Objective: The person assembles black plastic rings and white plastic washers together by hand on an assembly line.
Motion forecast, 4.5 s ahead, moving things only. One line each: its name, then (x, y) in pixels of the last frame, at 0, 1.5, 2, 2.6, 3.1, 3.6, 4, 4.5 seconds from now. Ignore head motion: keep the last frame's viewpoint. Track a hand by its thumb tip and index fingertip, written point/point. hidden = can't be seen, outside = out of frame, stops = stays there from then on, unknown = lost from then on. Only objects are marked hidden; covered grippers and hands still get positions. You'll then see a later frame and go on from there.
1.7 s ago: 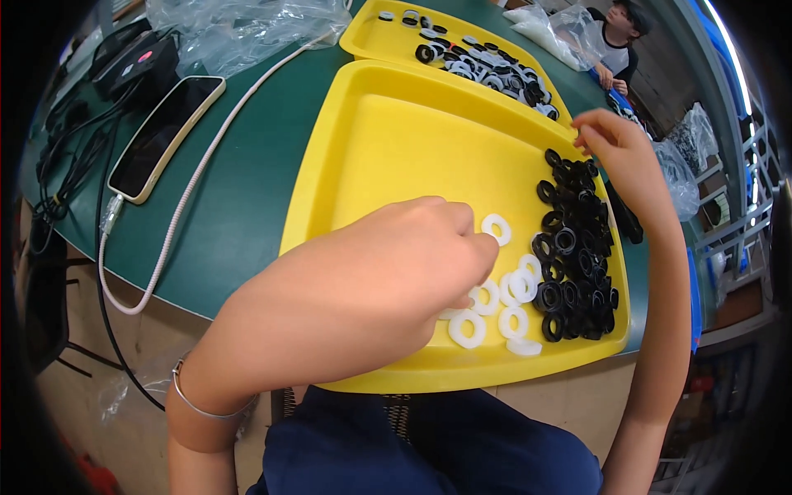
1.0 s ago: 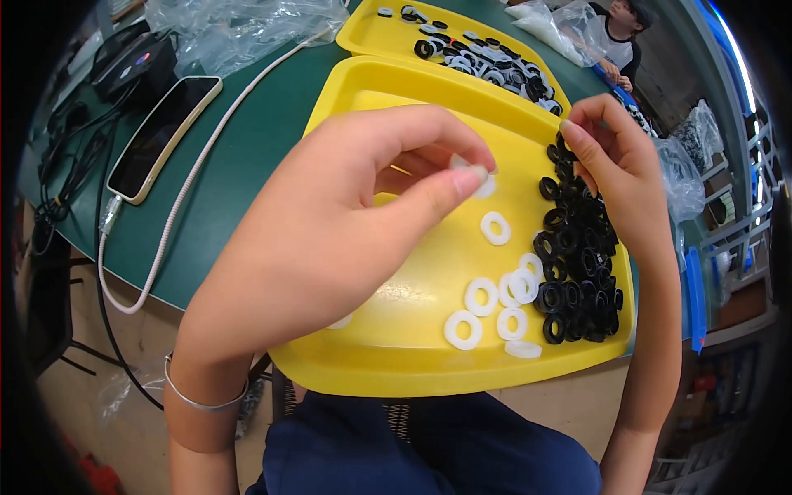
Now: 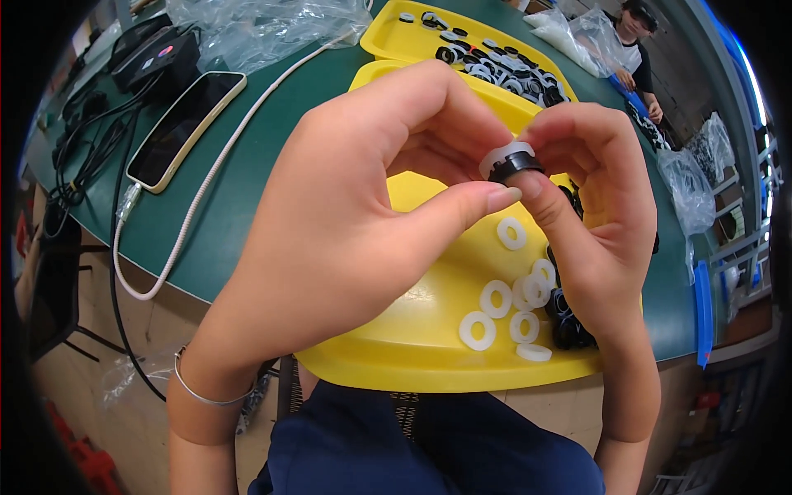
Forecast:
white plastic washer: (478, 329) (484, 323) (524, 227) (505, 153) (493, 173) (503, 197) (512, 177) (476, 150)
black plastic ring: hidden hidden (572, 219) (545, 150) (542, 153) (518, 171) (519, 209) (460, 320)
left hand: (490, 202)/(502, 144) (459, 330)/(484, 302) (503, 238)/(494, 223) (494, 165)/(491, 166) (492, 205)/(480, 156) (497, 203)/(500, 159) (492, 178)/(499, 141) (469, 149)/(466, 121)
right hand: (518, 181)/(539, 131) (570, 203)/(573, 198) (582, 221)/(578, 202) (557, 155)/(541, 138) (550, 177)/(547, 140) (542, 214)/(549, 165) (535, 194)/(539, 149) (487, 311)/(483, 275)

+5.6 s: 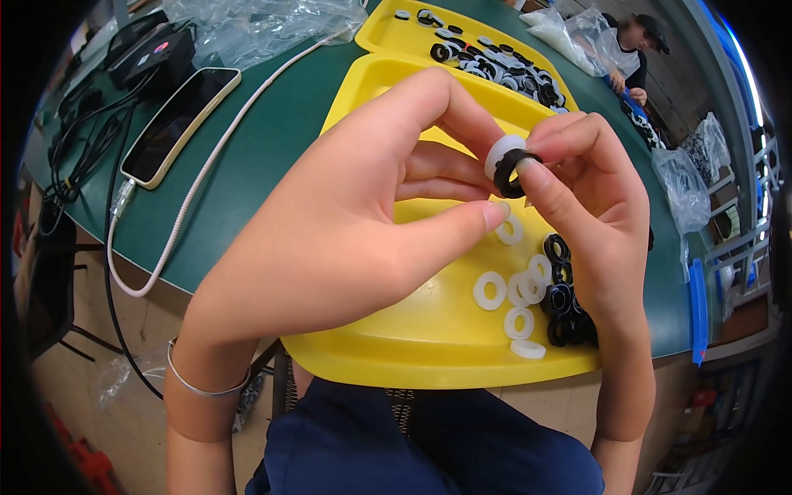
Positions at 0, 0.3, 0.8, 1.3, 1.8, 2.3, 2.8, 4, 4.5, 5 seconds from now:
white plastic washer: (504, 156) (497, 164) (505, 159) (475, 113) (444, 73) (415, 40) stops
black plastic ring: (517, 173) (502, 178) (505, 172) (548, 165) (495, 108) (415, 44) stops
white plastic washer: (490, 290) (490, 290) (490, 290) (490, 297) (489, 226) (470, 144) (492, 145) (488, 160) (492, 178) (511, 136)
black plastic ring: hidden hidden hidden hidden (567, 182) (538, 127) (514, 150) (496, 174) (496, 190) (514, 151)
left hand: (494, 207)/(501, 142) (482, 208)/(481, 160) (458, 196)/(472, 150) (467, 320)/(492, 284) (472, 223)/(482, 205) (463, 162)/(463, 126) (488, 192)/(499, 115) (462, 194)/(494, 154) (442, 189)/(484, 165) (455, 172)/(465, 126)
right hand: (530, 173)/(542, 160) (513, 185)/(529, 160) (499, 184)/(505, 164) (551, 152)/(542, 153) (563, 194)/(559, 170) (547, 119)/(531, 107) (528, 134)/(522, 122) (507, 187)/(516, 143) (500, 202)/(511, 173) (513, 153)/(500, 130)

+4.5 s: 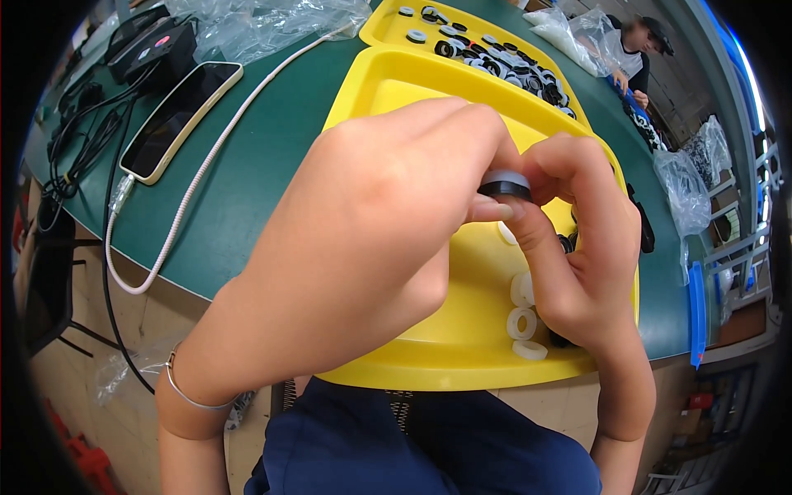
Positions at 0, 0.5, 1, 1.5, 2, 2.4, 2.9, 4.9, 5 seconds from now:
white plastic washer: (505, 179) (522, 137) (552, 119) (577, 84) hidden hidden hidden hidden hidden
black plastic ring: (505, 191) (523, 152) (555, 125) (576, 88) hidden hidden hidden hidden hidden
white plastic washer: hidden hidden (363, 296) (504, 235) (486, 183) (488, 185) (493, 185) (534, 194) (531, 210)
black plastic ring: hidden hidden hidden hidden hidden (557, 249) (557, 177) (530, 207) (529, 221)
left hand: (450, 188)/(494, 166) (464, 171)/(474, 125) (363, 290)/(389, 241) (477, 251)/(486, 231) (479, 196)/(488, 170) (475, 198)/(484, 170) (478, 195)/(493, 163) (475, 207)/(494, 184) (473, 228)/(495, 203)
right hand: (507, 203)/(519, 174) (522, 154)/(509, 130) (563, 126)/(542, 124) (582, 95)/(566, 72) (514, 229)/(517, 205) (570, 246)/(570, 221) (571, 186)/(537, 166) (526, 213)/(533, 186) (526, 224)/(526, 201)

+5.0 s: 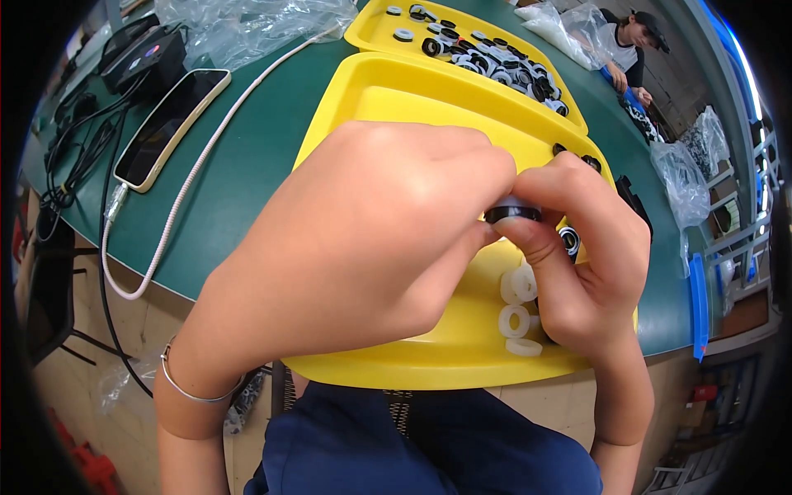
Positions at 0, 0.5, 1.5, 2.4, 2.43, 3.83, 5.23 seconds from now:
white plastic washer: (512, 203) (550, 63) hidden hidden hidden hidden hidden
black plastic ring: (512, 214) (545, 65) hidden hidden hidden hidden hidden
white plastic washer: (496, 222) (499, 224) (476, 164) (501, 139) (504, 138) (496, 169) hidden
black plastic ring: hidden hidden (530, 139) (518, 151) (519, 153) (498, 199) hidden
left hand: (455, 223)/(475, 198) (473, 277)/(499, 234) (469, 172)/(477, 153) (484, 165)/(488, 110) (484, 167)/(489, 110) (478, 163)/(482, 141) (464, 323)/(480, 294)
right hand: (510, 218)/(508, 194) (563, 75)/(554, 71) (532, 137)/(514, 127) (528, 151)/(524, 107) (527, 154)/(524, 107) (514, 165)/(502, 144) (575, 160)/(570, 172)

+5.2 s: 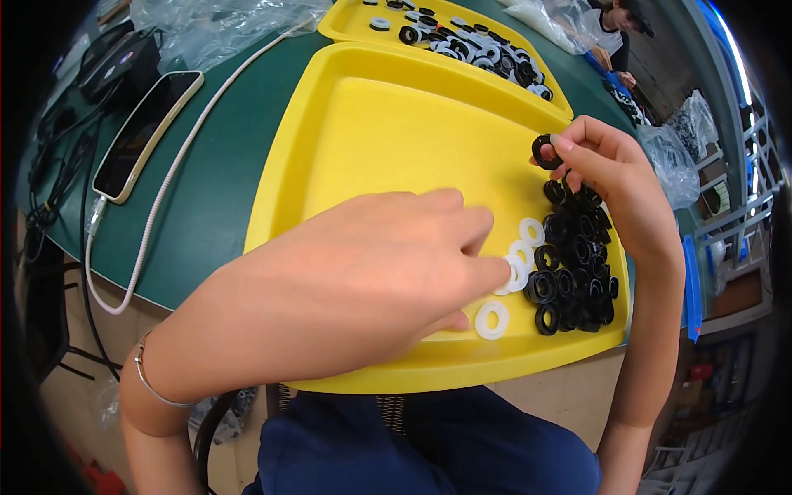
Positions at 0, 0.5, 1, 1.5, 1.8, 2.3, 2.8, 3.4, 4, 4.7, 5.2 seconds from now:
white plastic washer: hidden hidden (435, 159) (496, 160) (476, 191) (509, 151) hidden hidden hidden hidden hidden
black plastic ring: (547, 151) (538, 139) (507, 179) (498, 176) (471, 203) (509, 170) hidden hidden hidden hidden hidden
white plastic washer: (491, 319) (491, 319) (491, 319) (491, 319) (491, 319) (491, 319) (493, 315) (468, 269) (474, 141) (504, 134) (497, 164)
black plastic ring: hidden hidden hidden hidden hidden hidden hidden (552, 153) (500, 103) (522, 150) (516, 169)
left hand: (450, 319)/(464, 288) (410, 227)/(432, 196) (431, 177)/(459, 143) (462, 210)/(504, 158) (441, 208)/(466, 175) (487, 159)/(490, 113) (454, 339)/(493, 337) (442, 280)/(452, 259) (475, 159)/(476, 109) (509, 197)/(506, 101) (482, 211)/(490, 137)
right hand: (561, 144)/(556, 157) (562, 129)/(527, 111) (501, 206)/(533, 154) (504, 195)/(535, 172) (494, 200)/(513, 178) (487, 184)/(498, 169) (545, 36)/(524, 42) (549, 156)/(544, 142) (531, 134)/(508, 90) (538, 139)/(546, 137) (538, 160)/(552, 143)

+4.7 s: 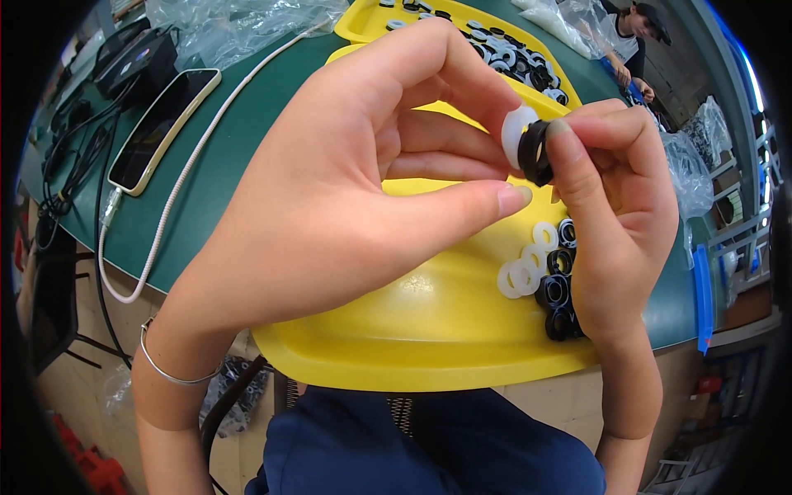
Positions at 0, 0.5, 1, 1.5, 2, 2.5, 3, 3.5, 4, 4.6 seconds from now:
white plastic washer: (519, 136) (511, 166) (520, 152) (530, 170) (584, 97) hidden hidden hidden hidden hidden
black plastic ring: (536, 152) (530, 170) (517, 166) (529, 193) (590, 99) hidden hidden hidden hidden hidden
white plastic washer: (523, 276) (523, 276) (523, 276) (523, 276) (523, 276) (517, 243) (471, 238) (495, 174) (533, 196) (528, 182)
black plastic ring: hidden hidden hidden hidden (566, 148) (566, 148) (558, 129) (561, 117) (565, 157) (559, 184)
left hand: (522, 198)/(519, 103) (495, 212)/(503, 138) (474, 162)/(513, 101) (468, 199)/(530, 120) (475, 332)/(510, 301) (462, 304)/(495, 277) (456, 249)/(475, 218) (479, 196)/(495, 144) (503, 208)/(510, 146) (513, 202)/(516, 132)
right hand: (551, 141)/(560, 139) (552, 162)/(565, 145) (527, 179)/(544, 129) (507, 198)/(525, 146) (593, 87)/(581, 84) (580, 63)/(569, 53) (561, 141)/(568, 132) (588, 131)/(539, 96) (587, 154)/(559, 137) (556, 225)/(567, 168)

